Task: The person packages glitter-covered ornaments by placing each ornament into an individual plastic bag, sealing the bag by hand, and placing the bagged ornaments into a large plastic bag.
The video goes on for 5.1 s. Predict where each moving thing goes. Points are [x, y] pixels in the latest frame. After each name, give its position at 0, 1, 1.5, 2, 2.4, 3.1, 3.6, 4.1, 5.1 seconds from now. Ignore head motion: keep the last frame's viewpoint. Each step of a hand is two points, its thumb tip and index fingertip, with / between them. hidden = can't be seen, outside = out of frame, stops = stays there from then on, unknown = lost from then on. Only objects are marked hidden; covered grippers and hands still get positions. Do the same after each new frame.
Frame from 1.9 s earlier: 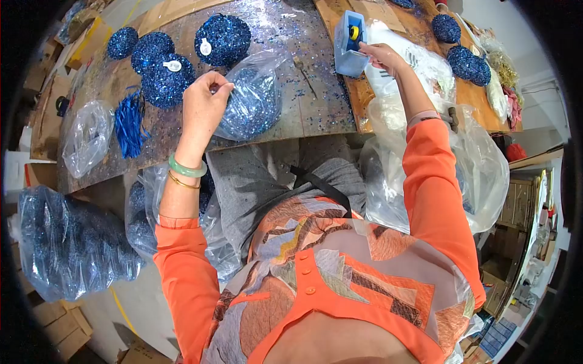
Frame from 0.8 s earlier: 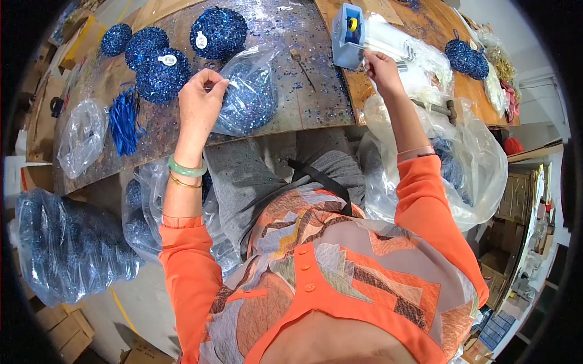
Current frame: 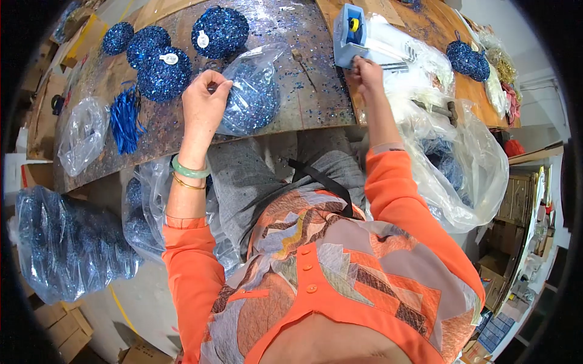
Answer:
blue glitter ball in clear bag: [248, 96] [247, 107] [256, 103] [257, 104] [258, 109] [259, 113] [262, 116] [273, 118] [458, 165]
piece of clear tape: [355, 60] [227, 74] [245, 67] [252, 67] [250, 73] hidden hidden hidden hidden
left hand: [227, 83]/[223, 84] [236, 83]/[234, 82] [243, 88]/[241, 86] [242, 85]/[241, 87] [237, 80]/[232, 84] [239, 88]/[237, 81] [243, 85]/[244, 77] [258, 87]/[262, 73] [226, 90]/[228, 74]
right hand: [355, 55]/[354, 60] [230, 68]/[228, 72] [242, 74]/[245, 61] [247, 75]/[253, 63] [246, 84]/[250, 68] [250, 89]/[249, 59] [261, 92]/[260, 61] [264, 96]/[266, 83] [484, 139]/[491, 139]

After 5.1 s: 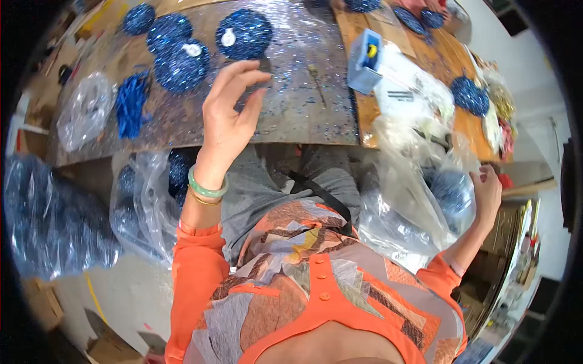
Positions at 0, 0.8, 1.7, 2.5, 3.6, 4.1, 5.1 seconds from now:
blue glitter ball with white tag: [181, 66] [181, 66] [181, 66] [181, 66] [242, 96] stops

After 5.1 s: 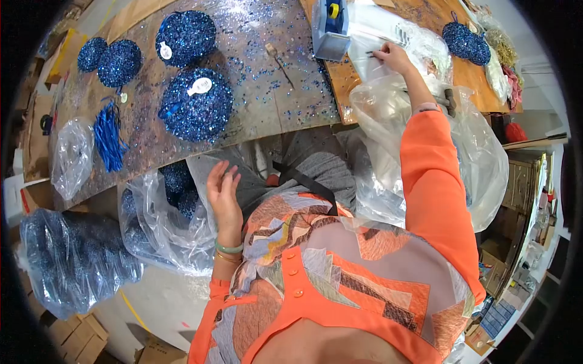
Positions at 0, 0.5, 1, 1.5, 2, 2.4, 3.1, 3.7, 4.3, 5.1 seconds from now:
small clear plastic bag: [387, 45] [392, 46] [391, 43] [387, 45] [284, 72] [258, 88] [280, 191] [302, 198] [243, 199] [243, 218]
left hand: [228, 175]/[221, 163] [234, 175]/[233, 165] [236, 177]/[238, 170] [298, 136]/[290, 97] [252, 113]/[262, 111] [214, 112]/[224, 117] [272, 149]/[258, 149] [246, 164]/[247, 136] [220, 193]/[221, 184] [211, 209]/[214, 209]
right hand: [372, 55]/[382, 54] [376, 54]/[381, 56] [424, 31]/[421, 37] [437, 2]/outside [344, 7]/[341, 15] [358, 32]/[356, 39] [303, 140]/[293, 144] [299, 113]/[292, 101] [263, 138]/[260, 118] [258, 108]/[263, 112]

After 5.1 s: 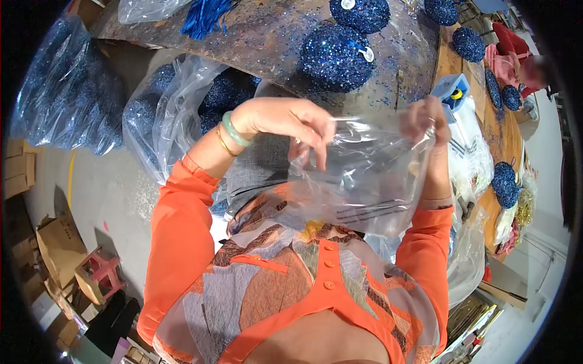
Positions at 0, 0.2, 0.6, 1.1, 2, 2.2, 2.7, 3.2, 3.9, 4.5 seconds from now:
blue glitter ball with white tag: [337, 57] [337, 57] [337, 57] [337, 57] [337, 57] [337, 57] [329, 69] [352, 92] [355, 108] [364, 115]
small clear plastic bag: [360, 175] [344, 163] [348, 99] [344, 57] [332, 63] [336, 63] [338, 75] [350, 104] [352, 132] [361, 121]
left hand: [321, 144]/[319, 146] [305, 103]/[312, 114] [324, 27]/[338, 27] [315, 26]/[314, 23] [304, 35]/[301, 23] [308, 33]/[303, 22] [299, 36]/[295, 42] [309, 50]/[309, 56] [317, 69]/[318, 71] [336, 54]/[335, 60]
right hand: [442, 122]/[426, 123] [410, 110]/[395, 103] [398, 64]/[390, 64] [373, 48]/[372, 57] [365, 42]/[365, 52] [371, 44]/[369, 54] [369, 51]/[367, 56] [399, 73]/[396, 75] [399, 96]/[396, 103] [419, 94]/[413, 100]

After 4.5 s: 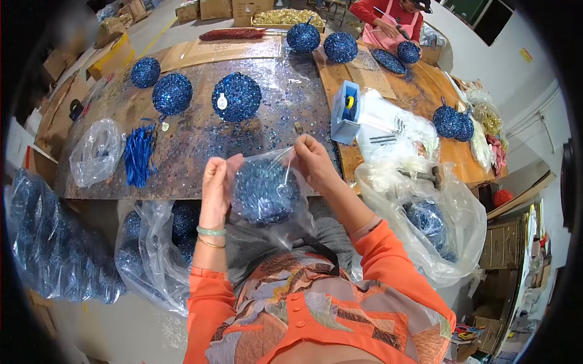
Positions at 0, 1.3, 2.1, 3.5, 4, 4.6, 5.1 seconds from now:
blue glitter ball with white tag: [266, 190] [242, 187] [248, 183] [267, 162] [258, 169] [260, 178] [264, 173]
small clear plastic bag: [269, 195] [264, 174] [265, 168] [274, 160] [268, 166] stops
left hand: [224, 159]/[226, 164] [243, 162]/[237, 156] [215, 164]/[216, 156] [278, 110]/[275, 108] [259, 121]/[258, 120] [258, 115]/[256, 116] [253, 118]/[253, 117]
right hand: [297, 142]/[297, 149] [277, 153]/[265, 145] [325, 145]/[326, 134] [294, 152]/[299, 145] [289, 162]/[284, 152] [300, 189]/[299, 185] [301, 178]/[300, 174]

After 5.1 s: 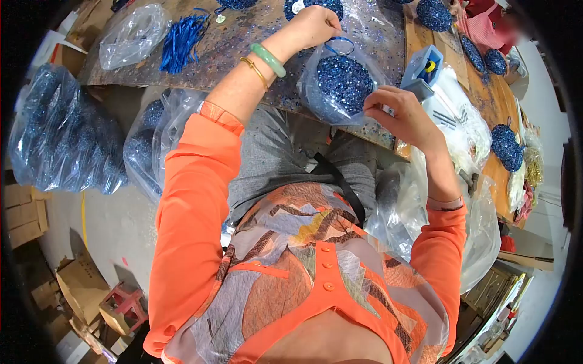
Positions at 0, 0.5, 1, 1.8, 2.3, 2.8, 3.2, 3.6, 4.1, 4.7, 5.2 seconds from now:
blue glitter ball with white tag: [340, 86] [338, 86] [346, 94] [343, 87] [330, 93] [334, 96] [337, 95] [345, 92] [347, 88] stops
small clear plastic bag: [340, 84] [337, 86] [343, 94] [342, 82] [330, 89] [332, 94] [336, 93] [345, 88] [351, 83] stops
piece of clear tape: hidden hidden hidden hidden hidden hidden hidden hidden hidden [437, 74] [426, 99]
left hand: [334, 31]/[334, 30] [352, 47]/[351, 44] [354, 63]/[353, 59] [305, 61]/[310, 54] [341, 77]/[339, 50] [341, 70]/[341, 65] [337, 69]/[341, 65] [351, 71]/[348, 67] [344, 63]/[342, 61] [340, 57]/[338, 56] [341, 58]/[338, 56]
right hand: [370, 112]/[372, 107] [366, 78]/[369, 72] [359, 73]/[362, 66] [369, 75]/[376, 73] [350, 70]/[355, 66] [351, 71]/[355, 65] [351, 70]/[354, 63] [356, 70]/[358, 64] [433, 77]/[436, 84] [439, 71]/[436, 76] [429, 97]/[425, 101]

